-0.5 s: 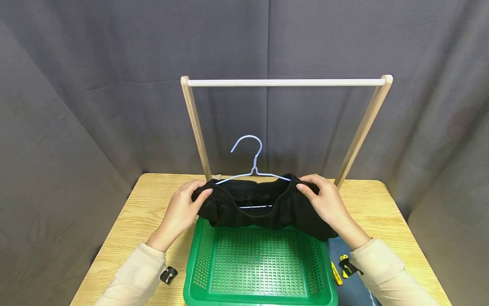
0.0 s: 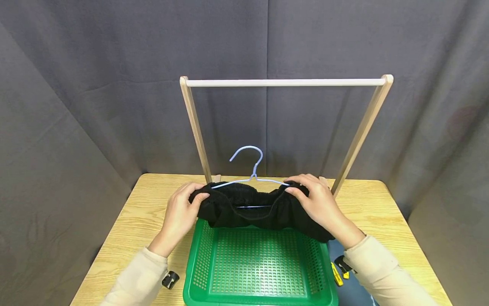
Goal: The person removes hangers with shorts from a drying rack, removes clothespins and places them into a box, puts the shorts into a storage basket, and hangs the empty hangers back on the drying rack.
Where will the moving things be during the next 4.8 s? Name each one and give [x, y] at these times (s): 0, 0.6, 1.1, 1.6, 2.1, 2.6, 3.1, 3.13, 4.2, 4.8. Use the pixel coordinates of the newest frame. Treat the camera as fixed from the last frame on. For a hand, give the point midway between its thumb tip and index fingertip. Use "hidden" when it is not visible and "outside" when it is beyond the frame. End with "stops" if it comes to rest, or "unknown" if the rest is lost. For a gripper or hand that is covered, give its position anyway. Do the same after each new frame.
light blue wire hanger: [254, 179] [254, 180] [247, 181] [246, 181] [240, 181] [233, 184] [227, 185] [227, 185] [221, 181] [221, 178]
left hand: [211, 189] [213, 187] [226, 183] [233, 183] [226, 183] [220, 186] [215, 189] [215, 189] [210, 185] [210, 183]
right hand: [284, 184] [290, 185] [285, 186] [285, 185] [294, 184] [302, 187] [307, 187] [307, 187] [319, 191] [312, 200]

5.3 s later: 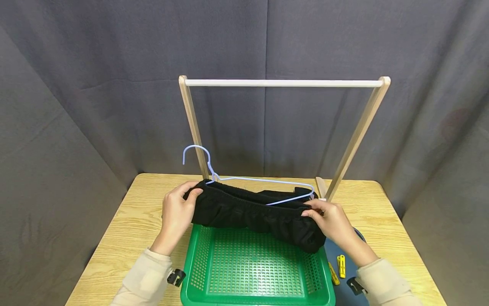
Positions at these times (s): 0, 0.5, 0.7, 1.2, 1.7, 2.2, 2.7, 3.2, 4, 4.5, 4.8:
light blue wire hanger: [215, 180] [215, 182] [219, 185] [221, 183] [221, 182] [225, 182] [231, 185] [234, 185] [241, 185] [251, 183] [260, 180]
left hand: [205, 184] [206, 186] [209, 188] [211, 187] [211, 187] [213, 187] [219, 188] [222, 189] [227, 188] [218, 189] [215, 190]
right hand: [300, 208] [298, 212] [296, 211] [289, 220] [287, 225] [290, 219] [286, 198] [280, 186] [276, 188] [285, 186] [294, 184]

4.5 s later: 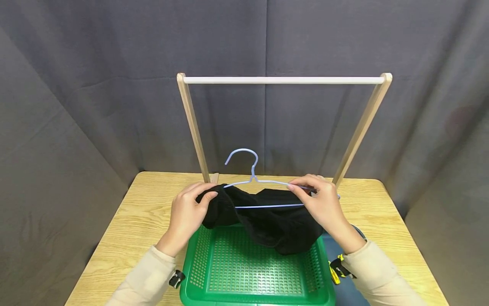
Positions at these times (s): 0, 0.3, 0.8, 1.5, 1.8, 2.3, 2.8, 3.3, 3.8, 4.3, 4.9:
black shorts: [259, 218] [258, 218] [256, 219] [255, 222] [256, 223] [256, 226] stops
light blue wire hanger: [253, 181] [262, 178] [279, 177] [297, 172] [301, 169] [297, 168] [291, 171] [292, 171] [294, 171] [295, 173] [290, 173]
left hand: [220, 187] [216, 188] [211, 193] [204, 197] [210, 202] [223, 220] [225, 233] [224, 232] [214, 203] [200, 169] [196, 141]
right hand: [287, 185] [296, 183] [312, 180] [328, 176] [332, 173] [328, 173] [324, 177] [323, 177] [326, 177] [325, 179] [321, 179]

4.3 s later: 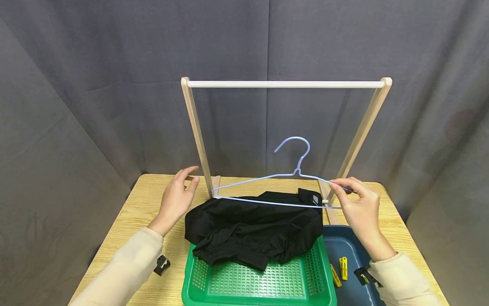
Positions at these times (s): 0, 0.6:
left hand: [203, 172] [199, 143]

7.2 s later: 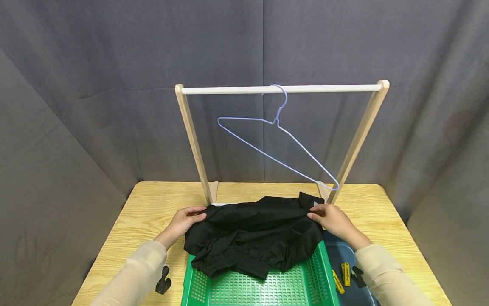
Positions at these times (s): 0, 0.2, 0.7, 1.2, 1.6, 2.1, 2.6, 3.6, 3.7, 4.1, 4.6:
black shorts: [256, 235] [256, 235] [255, 234] [251, 236] [249, 239] [245, 240] [247, 249] [247, 249] [247, 249] [248, 250] [247, 261]
left hand: [209, 208] [208, 208] [207, 204] [212, 205] [237, 236] [242, 258] [234, 226] [215, 209] [217, 208] [230, 216] [237, 241]
right hand: [305, 209] [306, 209] [308, 205] [298, 209] [277, 237] [269, 261] [256, 233] [260, 208] [260, 208] [260, 212] [259, 244]

